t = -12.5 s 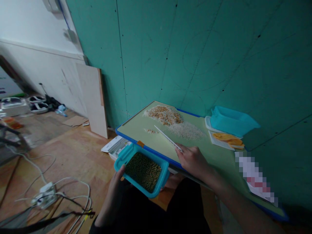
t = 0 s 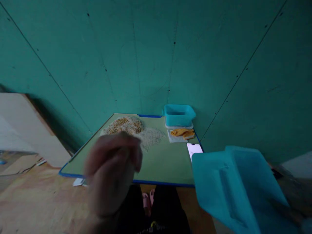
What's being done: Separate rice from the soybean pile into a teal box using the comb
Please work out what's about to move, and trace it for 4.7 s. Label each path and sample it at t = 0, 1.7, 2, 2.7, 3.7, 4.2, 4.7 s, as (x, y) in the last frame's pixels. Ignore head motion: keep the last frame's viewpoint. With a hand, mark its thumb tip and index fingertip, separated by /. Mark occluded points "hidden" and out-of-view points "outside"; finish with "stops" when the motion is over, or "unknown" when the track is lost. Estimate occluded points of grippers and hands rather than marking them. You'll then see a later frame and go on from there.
white slotted plastic comb: hidden outside outside (165, 153) (139, 138) (132, 138) (129, 149)
teal plastic box: hidden outside outside (118, 212) (110, 208) stops
left hand: (145, 127)/(148, 125) outside outside (106, 217)/(105, 231) (98, 216)/(99, 225) (95, 217)/(101, 218) (96, 215)/(102, 220)

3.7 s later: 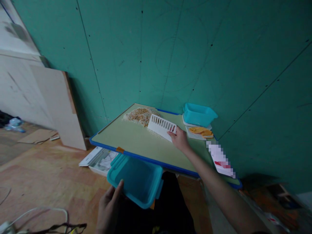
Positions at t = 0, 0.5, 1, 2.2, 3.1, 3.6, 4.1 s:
white slotted plastic comb: (162, 127) (155, 125) (152, 134) (168, 142) (162, 151) (173, 140) (156, 147)
teal plastic box: (136, 179) (136, 180) (138, 181) (143, 181) (142, 179) (136, 178) hidden
left hand: (128, 182)/(124, 193) (126, 181)/(126, 188) (126, 181)/(127, 189) (131, 184)/(131, 191) (129, 180)/(130, 187) (124, 180)/(125, 185) unknown
right hand: (169, 132)/(170, 132) (162, 130)/(163, 130) (161, 138)/(160, 137) (178, 147)/(179, 147) (172, 150)/(174, 141) (180, 141)/(185, 135) (165, 147)/(168, 139)

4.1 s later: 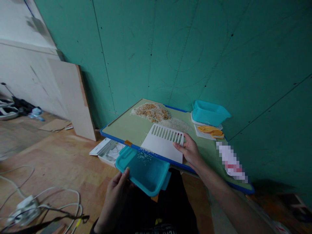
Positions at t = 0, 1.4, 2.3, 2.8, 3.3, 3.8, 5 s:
white slotted plastic comb: (164, 143) (153, 135) (161, 133) (204, 141) (184, 130) (171, 122) (160, 126)
teal plastic box: hidden (139, 168) (136, 171) (140, 171) (141, 171) (141, 171) (145, 172)
right hand: (173, 143)/(176, 136) (161, 136)/(166, 131) (172, 138)/(175, 133) (212, 148)/(212, 148) (191, 135)/(192, 136) (178, 126)/(179, 126) (168, 130)/(168, 132)

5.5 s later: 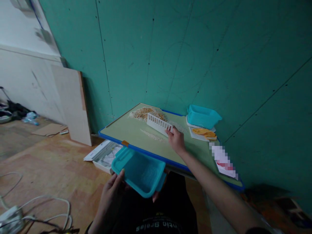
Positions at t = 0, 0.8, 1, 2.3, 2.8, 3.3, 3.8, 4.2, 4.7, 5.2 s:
white slotted plastic comb: (160, 125) (155, 125) (154, 126) (181, 141) (167, 145) (167, 145) (166, 142) (166, 140) (161, 140) (155, 137)
teal plastic box: (139, 171) (137, 171) (137, 170) (146, 174) (146, 172) (143, 172) (142, 171) (140, 170) (137, 169) (135, 169)
left hand: (125, 172)/(127, 176) (124, 171)/(125, 176) (124, 171)/(126, 175) (132, 173)/(133, 177) (134, 171)/(134, 176) (130, 171)/(130, 178) (128, 170)/(130, 174) (127, 170)/(129, 172) (126, 171)/(127, 174) (123, 170)/(124, 172)
right hand: (167, 130)/(167, 131) (163, 130)/(163, 130) (163, 130)/(162, 131) (189, 142)/(191, 139) (176, 145)/(179, 141) (178, 144)/(179, 140) unknown

